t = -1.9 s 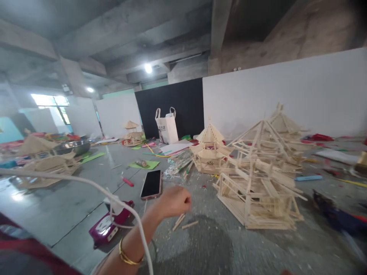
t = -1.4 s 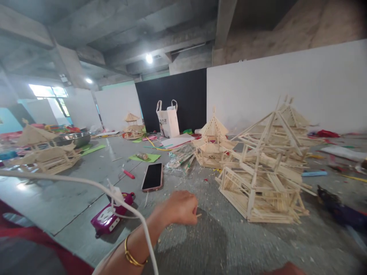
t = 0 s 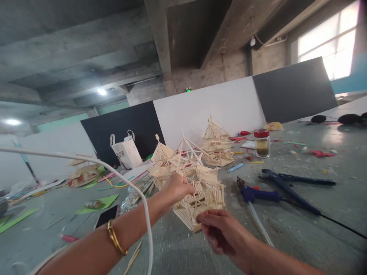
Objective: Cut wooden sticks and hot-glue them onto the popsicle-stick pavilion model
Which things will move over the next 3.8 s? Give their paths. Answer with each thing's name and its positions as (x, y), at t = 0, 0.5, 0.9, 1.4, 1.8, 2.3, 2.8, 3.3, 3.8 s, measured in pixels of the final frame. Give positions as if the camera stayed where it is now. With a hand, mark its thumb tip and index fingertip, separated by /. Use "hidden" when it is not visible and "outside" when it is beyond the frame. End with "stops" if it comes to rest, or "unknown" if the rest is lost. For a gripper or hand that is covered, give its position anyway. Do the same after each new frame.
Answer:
right hand: (199, 216)/(202, 226) (202, 212)/(201, 218) (204, 209)/(203, 215) (204, 208)/(203, 213) (204, 203)/(204, 208) (206, 202)/(202, 204) (205, 200)/(200, 200) stops

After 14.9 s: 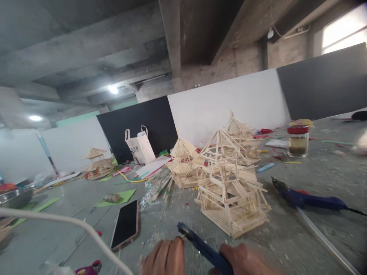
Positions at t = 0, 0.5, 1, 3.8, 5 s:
blue cutting pliers: hidden (204, 245) (200, 240) (230, 252) (230, 257)
short wooden stick: hidden hidden hidden (177, 234) (179, 248)

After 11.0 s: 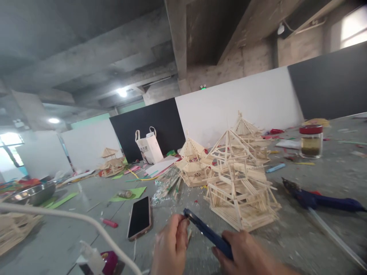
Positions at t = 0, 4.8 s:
blue cutting pliers: (211, 235) outside
short wooden stick: (189, 237) (261, 228)
left hand: (187, 221)/(189, 230) (253, 215)/(255, 234)
right hand: (221, 248)/(223, 254) (279, 235)/(281, 255)

